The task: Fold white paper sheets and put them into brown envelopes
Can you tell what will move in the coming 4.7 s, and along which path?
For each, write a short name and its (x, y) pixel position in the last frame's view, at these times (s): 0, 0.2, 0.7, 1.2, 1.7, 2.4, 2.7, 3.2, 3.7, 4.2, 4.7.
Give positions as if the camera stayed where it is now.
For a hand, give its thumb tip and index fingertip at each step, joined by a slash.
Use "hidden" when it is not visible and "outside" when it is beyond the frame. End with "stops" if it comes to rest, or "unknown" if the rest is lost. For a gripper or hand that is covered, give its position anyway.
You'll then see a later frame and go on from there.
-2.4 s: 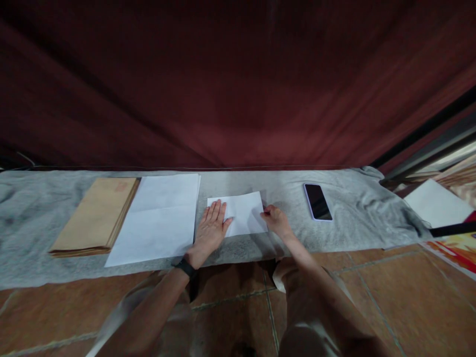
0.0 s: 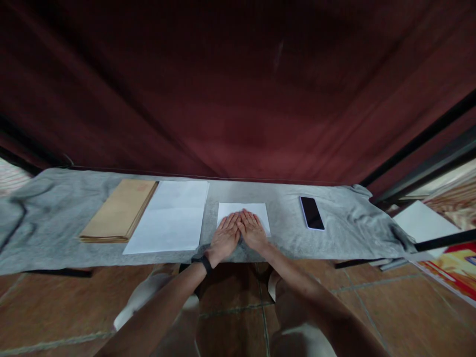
left hand: (237, 231)/(241, 219) (238, 225)/(237, 212) (245, 221)/(248, 210) (236, 217)/(233, 204) (243, 223)/(245, 211) (237, 221)/(235, 207) (237, 218)/(239, 209) (244, 215)/(244, 204) (248, 227)/(249, 215) (246, 235)/(247, 222) (237, 227)/(232, 213)
right hand: (239, 225)/(240, 214) (251, 224)/(252, 212) (249, 220)/(249, 210) (256, 219)/(261, 207) (249, 223)/(247, 212) (259, 222)/(260, 210) (241, 240)/(238, 227) (244, 245)/(240, 239) (254, 226)/(249, 216) (242, 219)/(240, 209) (253, 217)/(258, 206)

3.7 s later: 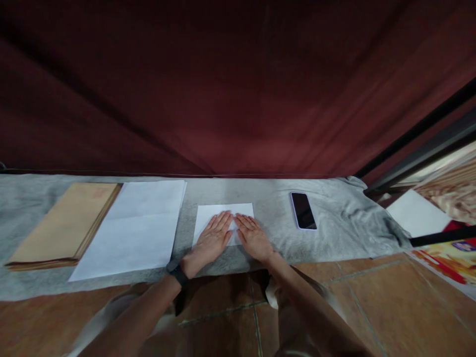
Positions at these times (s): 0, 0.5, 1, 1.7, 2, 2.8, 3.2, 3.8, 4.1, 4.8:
left hand: (231, 233)/(233, 218) (229, 242)/(231, 226) (219, 234)/(213, 217) (213, 228)/(206, 215) (232, 232)/(233, 215) (235, 230)/(233, 216) (236, 223)/(232, 208) (227, 226)/(232, 210) (223, 221)/(224, 207) (211, 223)/(207, 210)
right hand: (238, 232)/(233, 219) (224, 224)/(222, 211) (238, 221)/(243, 207) (251, 222)/(250, 225) unknown

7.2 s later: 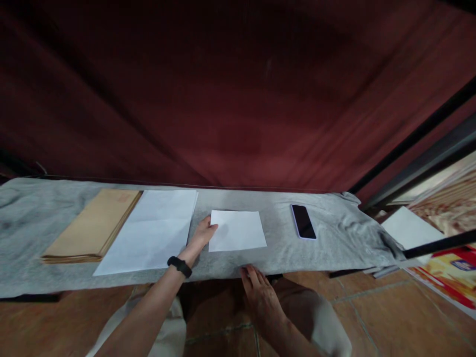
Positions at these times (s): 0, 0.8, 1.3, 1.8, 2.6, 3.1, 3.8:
left hand: (219, 227)/(219, 221) (223, 218)/(224, 214) (222, 223)/(223, 220) (218, 228)/(220, 225) (250, 234)/(248, 221) (235, 233)/(228, 218) (231, 235)/(236, 222)
right hand: (249, 292)/(239, 277) (262, 221)/(253, 227) (268, 219)/(255, 223) (227, 241)/(233, 224) (247, 236)/(247, 220) (251, 233)/(260, 219) (240, 242)/(239, 227)

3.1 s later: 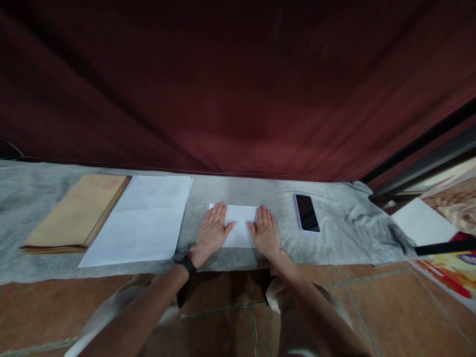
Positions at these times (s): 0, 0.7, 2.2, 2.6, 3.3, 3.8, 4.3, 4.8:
folded white paper sheet: (237, 226) (235, 226) (235, 226) (236, 226) (237, 225) (239, 223) (237, 211) (236, 201)
left hand: (233, 223)/(225, 207) (228, 225)/(233, 211) (240, 226)/(239, 211) (234, 222)/(235, 209) (226, 221)/(216, 206) (220, 214)/(211, 199) (219, 210)/(219, 208) (223, 209)/(222, 209)
right hand: (250, 224)/(260, 210) (237, 233)/(236, 218) (260, 219)/(260, 214) (242, 229)/(251, 213) (264, 220)/(264, 216) (257, 221)/(254, 220) (258, 216)/(258, 213) (257, 212)/(257, 209)

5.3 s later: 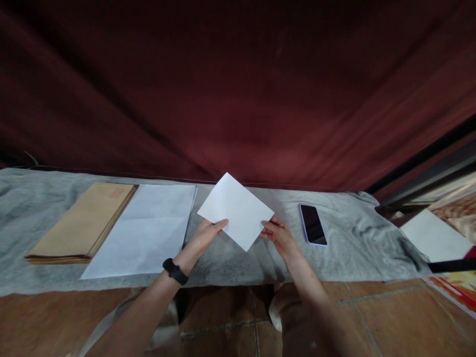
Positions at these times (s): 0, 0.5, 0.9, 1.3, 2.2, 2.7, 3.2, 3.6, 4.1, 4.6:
folded white paper sheet: (237, 211) (237, 213) (240, 223) (240, 233) (237, 236) (239, 234) (242, 237) (241, 239) (240, 232) (241, 233)
left hand: (229, 221)/(226, 220) (228, 221)/(225, 221) (231, 229)/(230, 228) (227, 229)/(224, 227) (220, 225)/(215, 215) (245, 234)/(241, 218) (227, 224)/(221, 214) (219, 224)/(218, 224) (215, 234)/(218, 234) (211, 241)/(209, 236)
right hand: (262, 223)/(263, 219) (264, 224)/(264, 221) (264, 226)/(264, 225) (264, 226)/(263, 223) (248, 235)/(252, 219) (250, 236)/(252, 221) (263, 230)/(262, 224) (262, 227)/(261, 229) (234, 246)/(235, 231) (238, 246)/(241, 230)

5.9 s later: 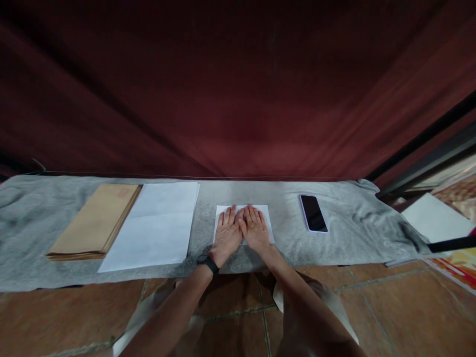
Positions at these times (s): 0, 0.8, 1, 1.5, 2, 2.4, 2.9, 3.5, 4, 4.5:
folded white paper sheet: (243, 224) (242, 224) (241, 224) (242, 225) (242, 225) (243, 224) (243, 225) (252, 195) (242, 226) (242, 229)
left hand: (239, 225)/(242, 211) (240, 225)/(237, 211) (249, 232)/(249, 218) (241, 230)/(244, 216) (231, 226)/(229, 212) (228, 226)/(225, 211) (229, 226)/(225, 212) (214, 209)/(209, 193) (238, 255)/(245, 241) (230, 251)/(236, 246)
right hand: (241, 221)/(245, 210) (254, 221)/(264, 208) (255, 221)/(264, 208) (245, 227)/(245, 214) (255, 224)/(261, 210) (267, 222)/(273, 211) (265, 223)/(266, 221) (266, 220)/(257, 213) (250, 247)/(240, 245) (262, 244)/(254, 245)

